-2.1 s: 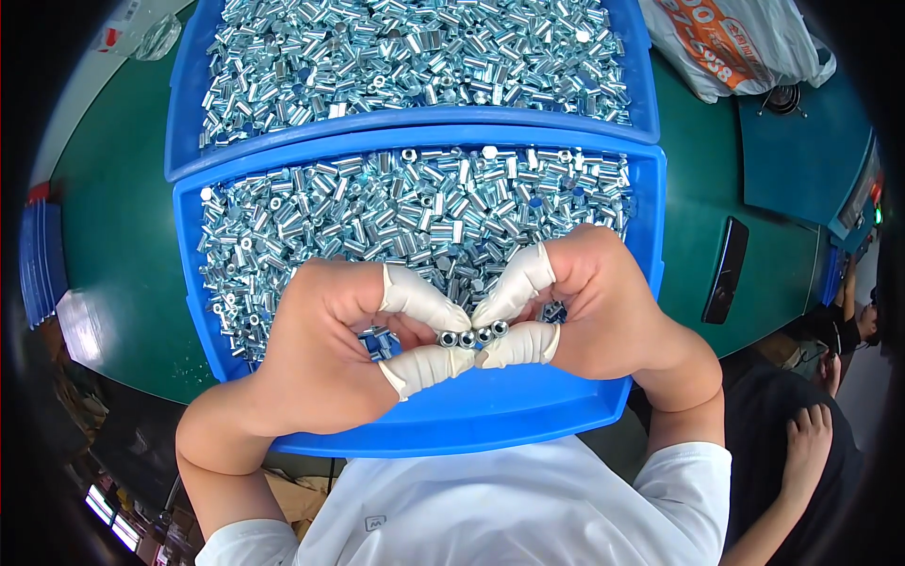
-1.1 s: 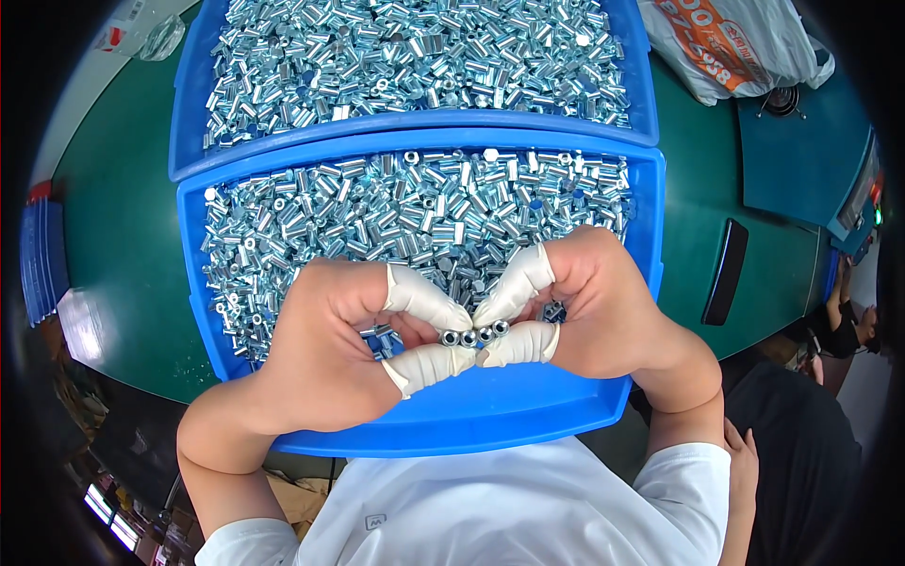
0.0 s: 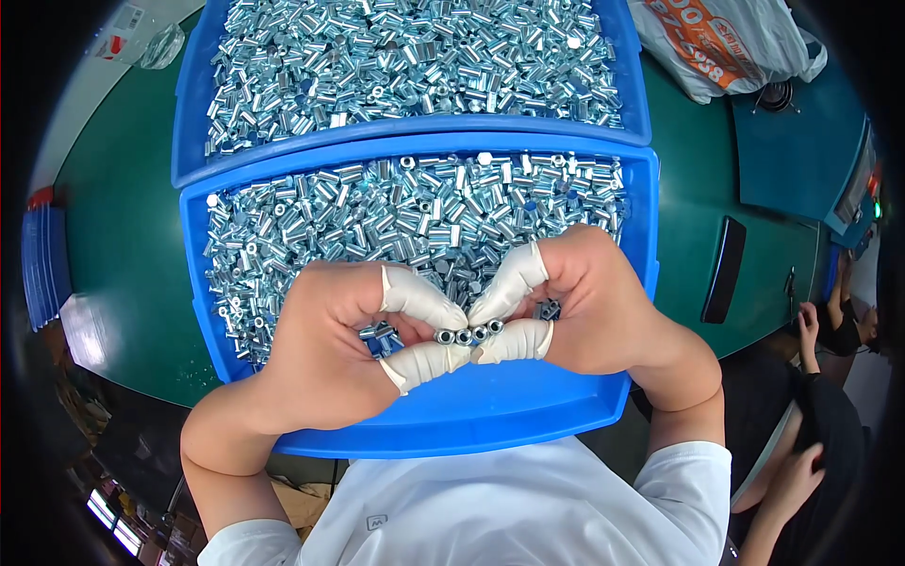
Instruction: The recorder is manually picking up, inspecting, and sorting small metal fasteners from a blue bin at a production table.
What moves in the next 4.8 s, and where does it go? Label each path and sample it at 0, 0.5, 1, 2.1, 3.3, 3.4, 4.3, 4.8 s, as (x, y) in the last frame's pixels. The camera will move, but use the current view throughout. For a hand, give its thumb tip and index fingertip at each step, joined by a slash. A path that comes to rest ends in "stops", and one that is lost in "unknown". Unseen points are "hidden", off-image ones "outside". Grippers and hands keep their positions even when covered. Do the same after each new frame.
pair of silver hex coupling nuts: (454, 337) (453, 328) (425, 268) hidden hidden hidden hidden hidden
pair of silver hex coupling nuts: (488, 330) (486, 323) (483, 299) hidden hidden hidden hidden hidden
left hand: (454, 368)/(453, 327) (450, 358)/(451, 321) (428, 292)/(422, 257) (386, 202)/(393, 173) (317, 304)/(329, 246) (320, 299)/(331, 244) (371, 235)/(395, 210) (369, 274)/(395, 253)
right hand: (482, 361)/(479, 325) (478, 352)/(480, 319) (475, 326)/(476, 296) (550, 158)/(546, 101) (508, 334)/(479, 289) (506, 335)/(476, 287) (480, 268)/(465, 244) (490, 268)/(475, 246)

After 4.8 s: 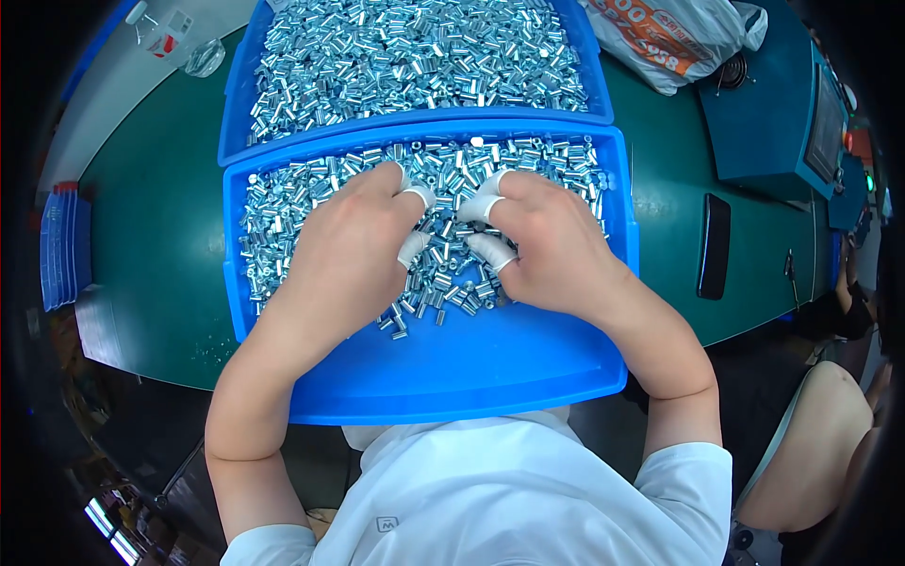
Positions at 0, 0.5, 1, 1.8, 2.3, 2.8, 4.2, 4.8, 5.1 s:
pair of silver hex coupling nuts: hidden hidden hidden hidden hidden hidden (424, 229) (428, 240) (439, 248)
pair of silver hex coupling nuts: hidden hidden hidden hidden hidden hidden (450, 219) (453, 229) (467, 238)
left hand: (385, 242)/(407, 221) (401, 239)/(417, 224) (397, 205)/(413, 190) (381, 234)/(401, 223) (379, 231)/(402, 210) (373, 232)/(390, 220) (420, 236)/(427, 220) (430, 247)/(427, 226) (449, 261)/(444, 232)
right hand: (488, 239)/(474, 217) (495, 249)/(475, 232) (495, 231)/(471, 209) (468, 240)/(460, 222) (489, 246)/(484, 229) (482, 242)/(451, 233) (456, 236)/(451, 212) (466, 247)/(457, 225) (474, 260)/(467, 233)

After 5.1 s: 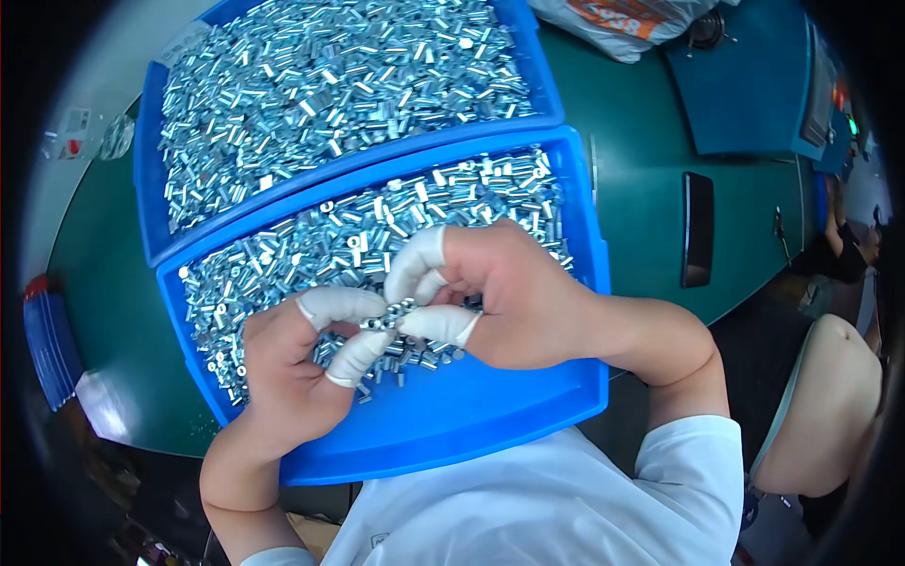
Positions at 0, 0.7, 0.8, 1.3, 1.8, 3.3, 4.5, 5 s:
pair of silver hex coupling nuts: (373, 324) (384, 335) (387, 342) (403, 367) (411, 387) (409, 388) (397, 351) (268, 224)
pair of silver hex coupling nuts: (400, 307) (409, 322) (412, 329) (430, 354) (437, 370) (436, 375) (421, 341) (425, 314)
left hand: (388, 334)/(375, 305) (391, 347)/(382, 316) (394, 354)/(384, 325) (407, 378)/(396, 354) (410, 399)/(401, 372) (411, 401)/(399, 367) (404, 377)/(390, 345) (287, 240)/(272, 200)
right hand: (413, 330)/(400, 302) (415, 343)/(403, 315) (417, 348)/(405, 320) (431, 362)/(421, 337) (429, 389)/(428, 362) (431, 389)/(425, 362) (423, 371)/(414, 336) (426, 340)/(416, 312)

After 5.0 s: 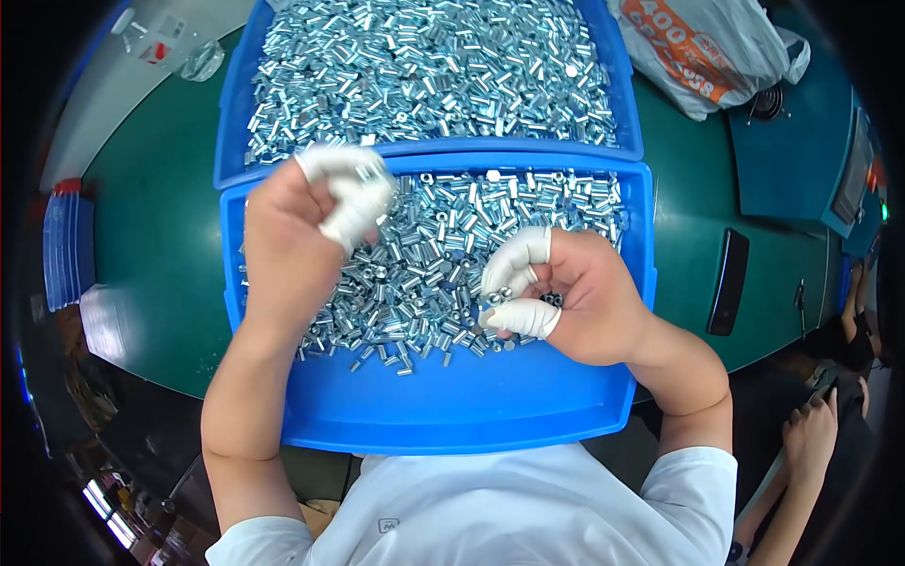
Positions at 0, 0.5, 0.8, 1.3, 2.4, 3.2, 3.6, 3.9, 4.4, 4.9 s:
pair of silver hex coupling nuts: (498, 296) (514, 247) hidden hidden hidden hidden hidden hidden hidden hidden
left hand: (383, 195)/(376, 155) (334, 153)/(334, 115) (350, 159)/(354, 122) (359, 168)/(365, 131) (397, 224)/(405, 195) (408, 237)/(432, 217) (411, 241)/(431, 221) (423, 246)/(443, 228) (410, 222)/(416, 194) (393, 236)/(401, 209)
right hand: (491, 321)/(491, 292) (511, 254)/(513, 226) (516, 121)/(508, 88) (450, 104)/(433, 81) (310, 68)/(297, 56) (337, 61)/(329, 36) (508, 31)/(516, 8) (444, 83)/(437, 55) (516, 105)/(510, 89) (527, 246)/(524, 233)

